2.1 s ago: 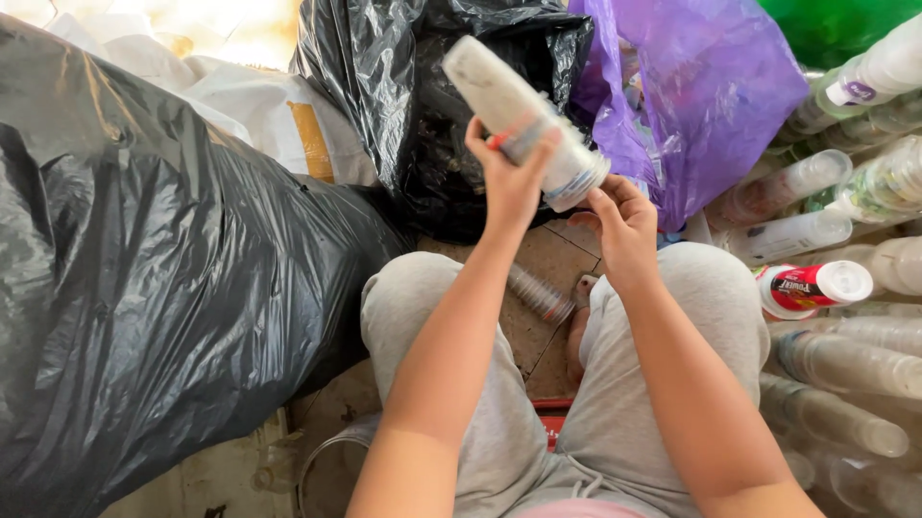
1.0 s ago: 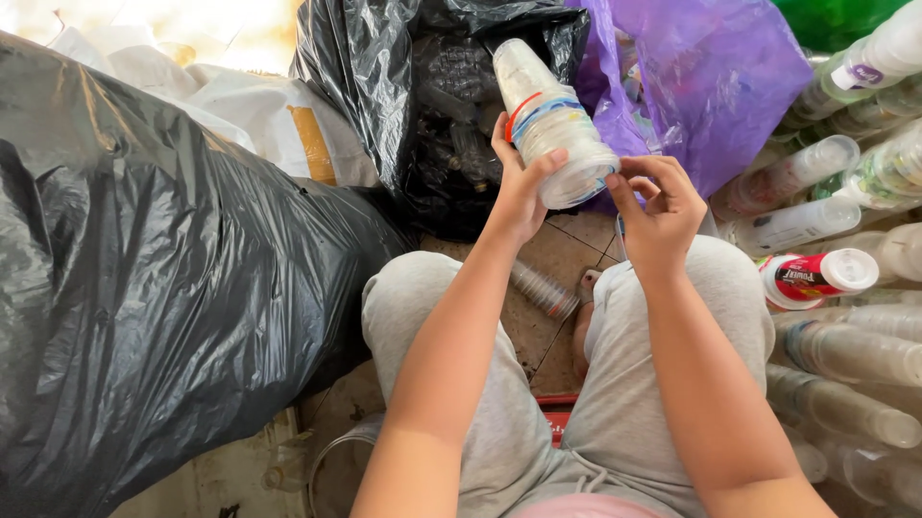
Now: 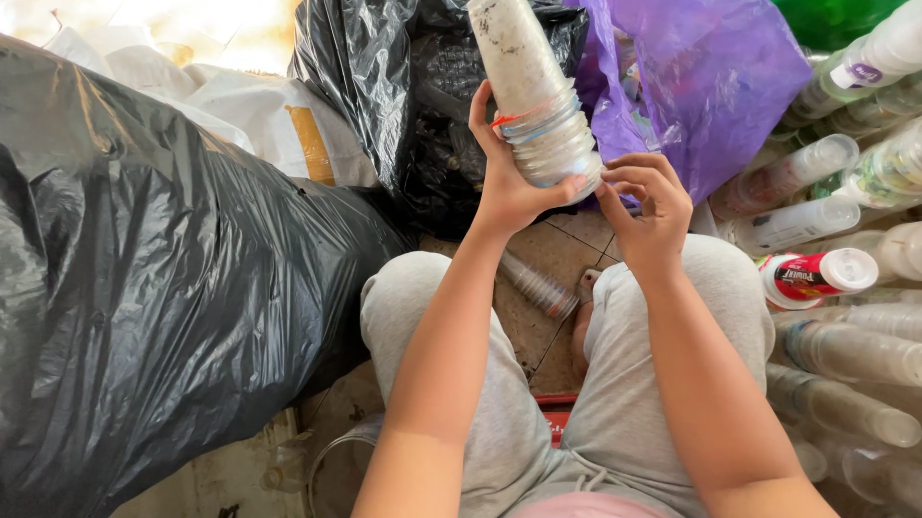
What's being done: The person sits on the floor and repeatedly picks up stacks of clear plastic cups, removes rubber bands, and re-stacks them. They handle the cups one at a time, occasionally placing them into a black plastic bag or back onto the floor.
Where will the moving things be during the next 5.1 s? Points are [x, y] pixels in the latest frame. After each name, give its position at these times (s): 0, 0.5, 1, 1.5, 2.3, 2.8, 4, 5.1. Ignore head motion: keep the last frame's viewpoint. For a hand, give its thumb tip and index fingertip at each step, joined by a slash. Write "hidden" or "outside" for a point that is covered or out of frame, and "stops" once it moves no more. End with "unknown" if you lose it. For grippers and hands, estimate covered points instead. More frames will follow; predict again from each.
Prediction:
stack of clear plastic cups with red rim: [533, 95] [539, 98] [543, 99] [539, 100] [552, 99] [548, 104] [550, 103] [541, 110]
left hand: [575, 177]/[491, 85] [583, 182]/[497, 87] [584, 177]/[496, 91] [582, 171]/[495, 92] [596, 181]/[507, 84] [593, 174]/[505, 90] [597, 194]/[504, 89] [595, 188]/[588, 124]
right hand: [595, 186]/[605, 175] [618, 179]/[601, 162] [603, 187]/[599, 147] [601, 189]/[614, 135] [612, 188]/[623, 169] [612, 191]/[621, 173] [616, 179]/[642, 165] [603, 178]/[630, 179]

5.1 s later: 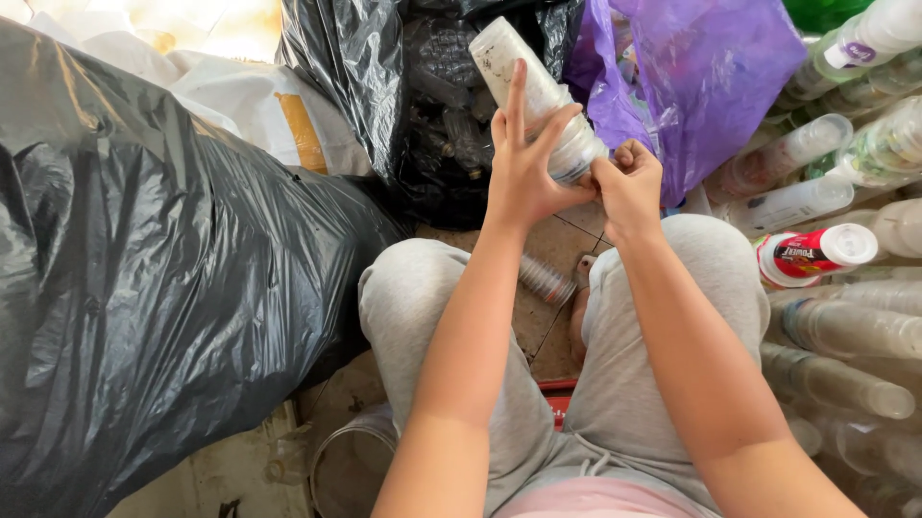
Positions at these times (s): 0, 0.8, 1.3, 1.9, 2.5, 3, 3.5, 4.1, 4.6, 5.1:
stack of clear plastic cups with red rim: [536, 98] [525, 100] [466, 80] [523, 145] [505, 142] [513, 144] [508, 147] [503, 110] [520, 93] [530, 96]
clear plastic cups with pale blue rim: hidden hidden [578, 163] outside [886, 390] [860, 394] stops
left hand: [591, 177]/[584, 111] [586, 172]/[571, 107] [550, 125]/[505, 70] [484, 145]/[496, 104] [480, 137]/[477, 106] [484, 132]/[486, 105] [483, 147]/[483, 109] [540, 136]/[533, 96] [577, 141]/[564, 101] [579, 149]/[575, 116]
right hand: [599, 167]/[626, 167] [594, 164]/[623, 171] [630, 184]/[654, 176] outside [842, 417]/[873, 411] [862, 427]/outside [864, 385]/outside [540, 169]/[544, 164] [572, 171]/[570, 160] [592, 154]/[576, 157]

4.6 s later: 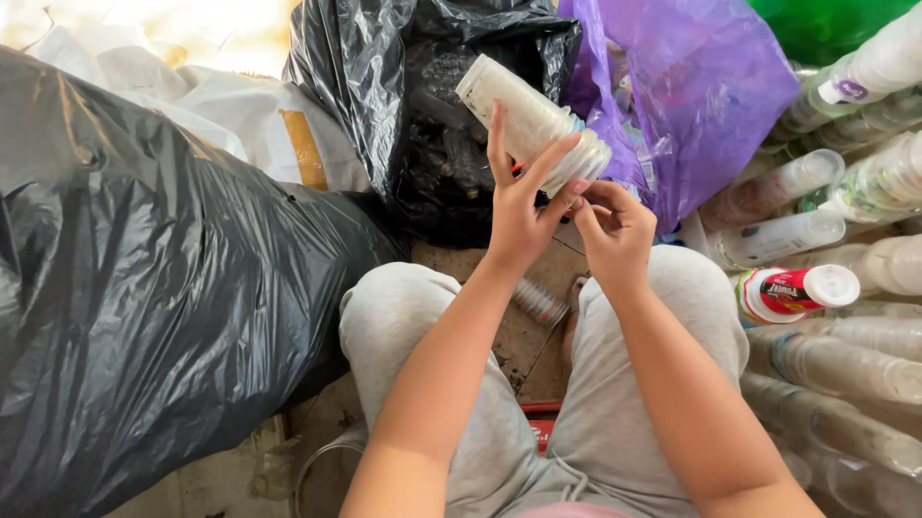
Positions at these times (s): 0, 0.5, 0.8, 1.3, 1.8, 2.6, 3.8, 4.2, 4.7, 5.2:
stack of clear plastic cups with red rim: [530, 124] [541, 127] [537, 124] [526, 123] [534, 135] [535, 127] [535, 155] [541, 155] [486, 146] [450, 148]
left hand: [588, 176]/[575, 137] [589, 184]/[587, 152] [584, 182]/[590, 153] [576, 186]/[581, 155] [579, 180]/[577, 149] [581, 185]/[515, 128] [587, 197]/[531, 142] [596, 195]/[544, 153] [552, 159]/[507, 151] [502, 138]/[466, 145]
right hand: [581, 201]/[579, 191] [602, 185]/[586, 188] [603, 185]/[584, 188] [594, 188]/[578, 192] [592, 193]/[581, 181] [595, 186]/[581, 178] [581, 213]/[602, 173] [577, 215]/[607, 187] [543, 237]/[600, 179] [553, 236]/[606, 184]

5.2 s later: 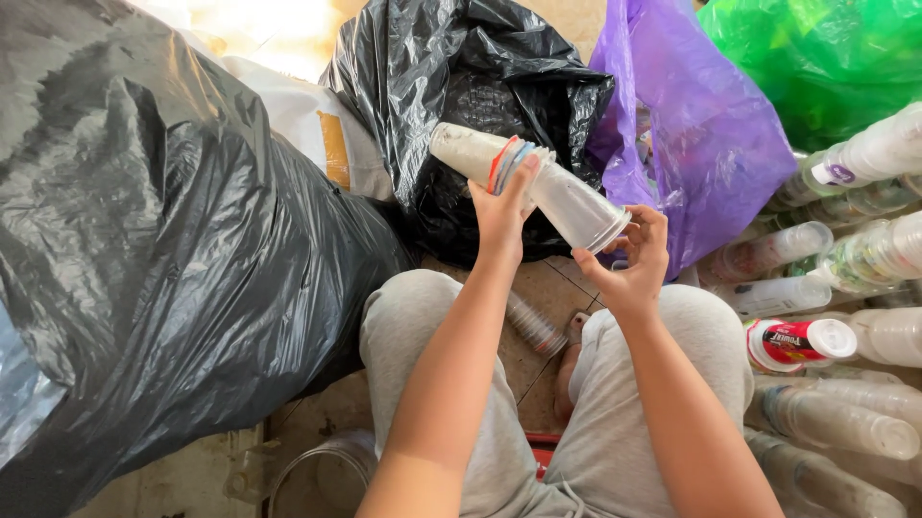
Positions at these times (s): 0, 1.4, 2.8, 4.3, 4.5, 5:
stack of clear plastic cups with red rim: [487, 158] [515, 160] [496, 170] [560, 174] [558, 179] [473, 143]
clear plastic cup: [579, 207] outside [820, 469] [863, 480] stops
left hand: [541, 154]/[499, 159] [535, 165]/[535, 159] [524, 170]/[503, 164] [605, 212]/[564, 174] [604, 213]/[563, 174] [518, 156]/[479, 137]
right hand: [572, 252]/[626, 211] outside [768, 449]/[824, 471] [569, 242]/[633, 200] [568, 243]/[630, 203] [616, 281]/[682, 246]

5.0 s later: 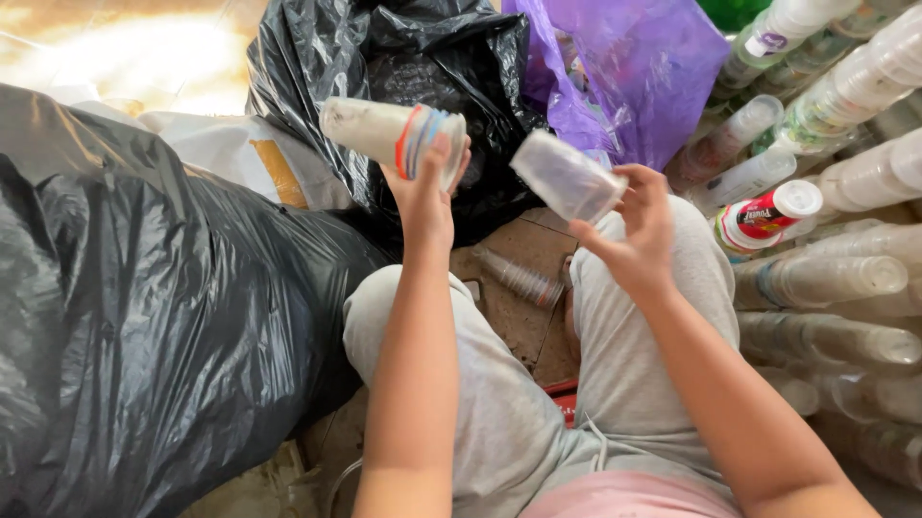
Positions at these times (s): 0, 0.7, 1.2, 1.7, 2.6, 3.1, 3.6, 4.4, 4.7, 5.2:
stack of clear plastic cups with red rim: [392, 137] [395, 158] [413, 161] [415, 159] [475, 155] [482, 158] [496, 160] [496, 157] [511, 163] [516, 150]
clear plastic cup: [568, 178] outside [873, 376] [896, 349] [885, 339] [877, 332] stops
left hand: [436, 135]/[398, 129] [399, 154]/[407, 143] [417, 153]/[422, 146] [422, 152]/[423, 144] [505, 162]/[488, 148] [524, 162]/[487, 157] [560, 180]/[507, 159] [560, 176]/[509, 162] [560, 182]/[518, 173] [544, 165]/[511, 159]
right hand: [570, 224]/[620, 170] [901, 344]/outside [807, 344]/[872, 359] [849, 340]/outside [842, 278]/[912, 265] [521, 206]/[549, 147] [534, 210]/[563, 153] [544, 194]/[560, 162] [557, 179]/[565, 179] [561, 184]/[564, 189]

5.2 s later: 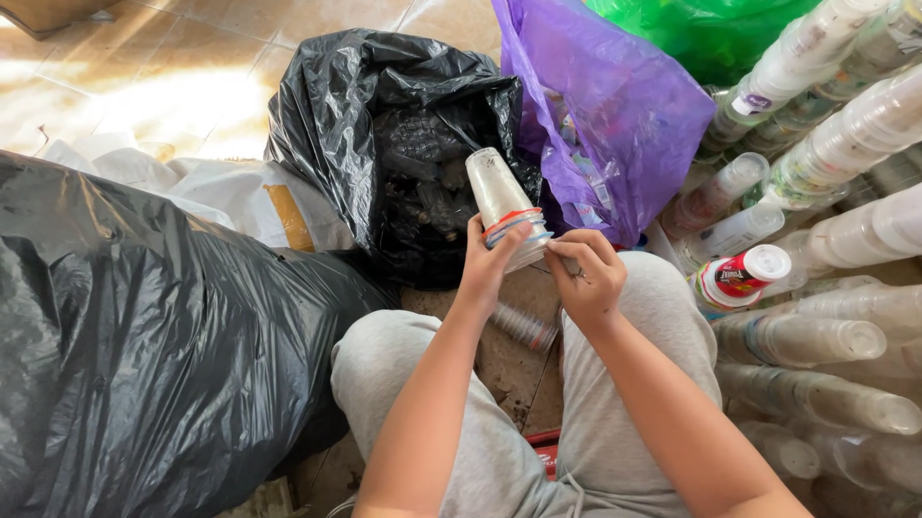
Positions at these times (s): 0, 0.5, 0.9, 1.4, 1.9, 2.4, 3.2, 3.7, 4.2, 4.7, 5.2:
stack of clear plastic cups with red rim: [506, 206] [440, 189] [460, 185] [482, 189] [471, 201] [469, 203] [503, 216] [531, 212] [536, 213] [507, 205] [409, 193]
cloudy plastic cup with blue-marked rim: hidden [537, 239] [539, 215] [549, 226] outside [897, 415] [890, 407] stops
clear plastic cup with blue rim: hidden hidden hidden hidden hidden hidden hidden hidden hidden [559, 237] [715, 211]
left hand: [531, 222]/[503, 211] [443, 204]/[465, 192] [472, 215]/[495, 194] [491, 237]/[516, 201] [486, 239]/[509, 209] [487, 242]/[504, 208] [555, 266]/[534, 217] [568, 269]/[551, 222] [572, 261]/[522, 207] [538, 239]/[514, 211] [440, 208]/[419, 201]
right hand: [548, 240]/[550, 246] [576, 237]/[591, 244] [554, 241]/[573, 242] [574, 232]/[568, 222] outside [853, 416]/outside [604, 264]/[630, 215] [575, 246]/[574, 208] [580, 251]/[582, 212] [545, 267]/[586, 216] [673, 279]/[772, 264]

